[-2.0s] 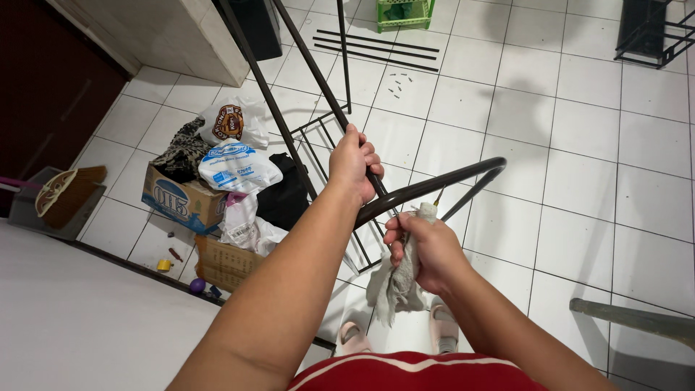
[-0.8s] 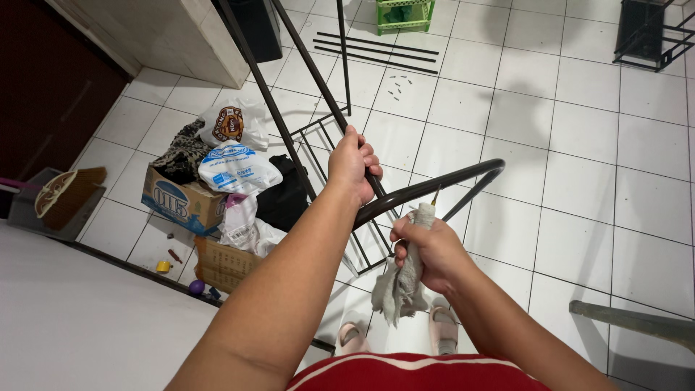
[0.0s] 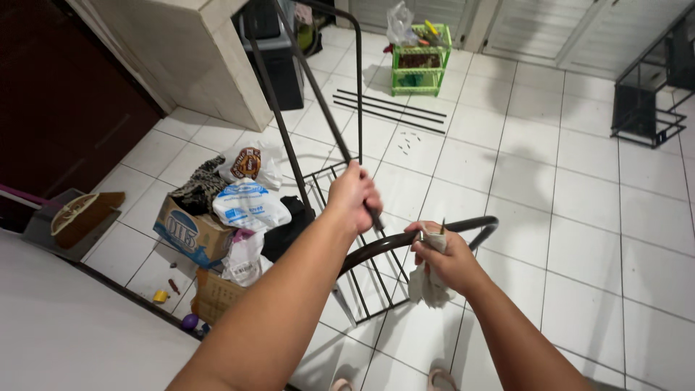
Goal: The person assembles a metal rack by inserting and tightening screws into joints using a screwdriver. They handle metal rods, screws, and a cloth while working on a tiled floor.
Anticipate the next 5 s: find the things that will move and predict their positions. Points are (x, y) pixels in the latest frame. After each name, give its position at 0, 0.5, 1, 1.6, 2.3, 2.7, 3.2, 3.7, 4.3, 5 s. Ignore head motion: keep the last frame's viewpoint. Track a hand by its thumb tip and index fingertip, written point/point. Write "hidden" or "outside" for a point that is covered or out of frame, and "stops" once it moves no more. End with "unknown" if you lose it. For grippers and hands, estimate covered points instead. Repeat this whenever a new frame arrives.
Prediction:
dark metal rack frame: (347, 234) (335, 205) (319, 203) stops
dark metal rod: (328, 114) (372, 155) (445, 123) (459, 125) (465, 35) outside outside (374, 28) (364, 106) (360, 130)
screwdriver wrapped in a pale cloth: (431, 266) (426, 277) (503, 261) (589, 232) (531, 94) (521, 56) (483, 36) (448, 61) (411, 134) (412, 157)
small metal screw: hidden hidden (515, 207) (570, 172) (521, 56) (500, 13) hidden hidden (394, 126) (387, 154)
left hand: (353, 160)/(364, 174) (385, 188)/(398, 204) (424, 179)/(437, 199) (450, 189)/(469, 200) (478, 110)/(489, 115) (451, 46)/(461, 53) (428, 41)/(434, 43) (396, 62)/(405, 63) (379, 126)/(384, 127) (375, 147)/(381, 149)
right hand: (413, 244)/(405, 231) (418, 235)/(408, 228) (502, 219)/(496, 226) (555, 184)/(547, 191) (514, 72)/(510, 79) (495, 29)/(491, 34) (468, 24)/(466, 29) (430, 57)/(429, 61) (397, 131)/(400, 132) (387, 156)/(390, 154)

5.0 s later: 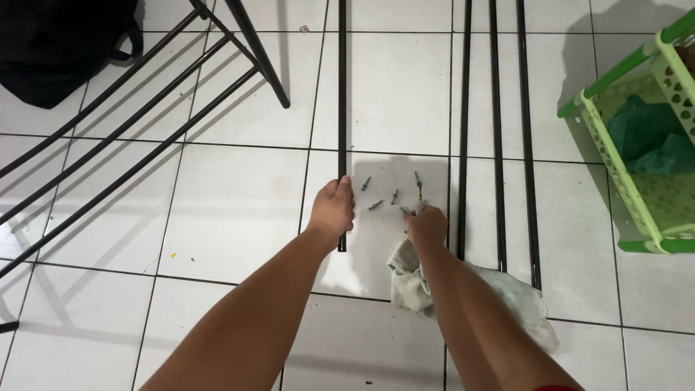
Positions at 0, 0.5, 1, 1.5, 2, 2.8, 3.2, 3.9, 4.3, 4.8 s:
dark metal rack frame: (136, 109) (136, 109) (136, 109) (136, 109) (136, 109) (136, 109) (136, 109) (136, 109) outside (2, 95)
dark metal rod: (343, 98) (414, 82) (490, 88) (475, 100) (482, 105) (468, 125) stops
screwdriver wrapped in a pale cloth: (424, 277) (498, 278) outside (673, 299) (606, 282) hidden hidden hidden hidden hidden
small metal screw: (405, 211) (421, 200) (421, 200) (421, 200) (421, 200) (421, 200) hidden hidden hidden hidden
left hand: (347, 179)/(350, 198) (402, 177)/(406, 190) (468, 198)/(474, 201) (459, 202)/(453, 205) (459, 213)/(448, 197) unknown
right hand: (405, 213)/(417, 217) (499, 213)/(491, 225) outside outside (633, 214)/(621, 214) unknown

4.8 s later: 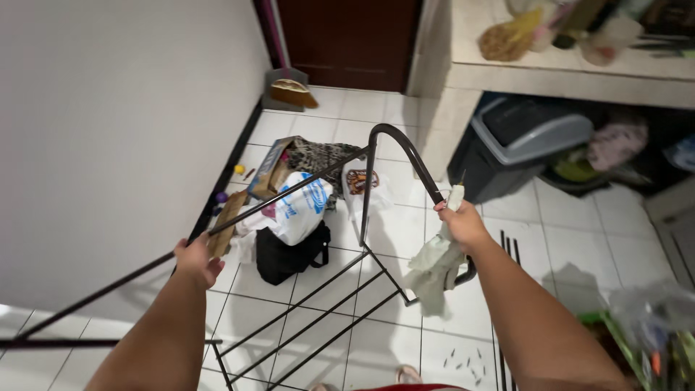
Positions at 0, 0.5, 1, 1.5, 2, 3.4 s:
dark metal rack frame: (293, 277) (289, 286) (281, 275) (252, 277) (234, 282) (254, 279)
screwdriver wrapped in a pale cloth: (440, 258) (448, 324) outside outside outside (478, 340)
left hand: (206, 235)/(186, 242) (221, 222)/(213, 211) (230, 185)/(234, 182) (388, 293)/(386, 254) (385, 308)/(377, 286) (375, 308)/(370, 295)
right hand: (440, 212)/(438, 209) (471, 284)/(470, 282) (397, 373)/(402, 373) outside (529, 375)/(499, 371) (475, 287)/(467, 288)

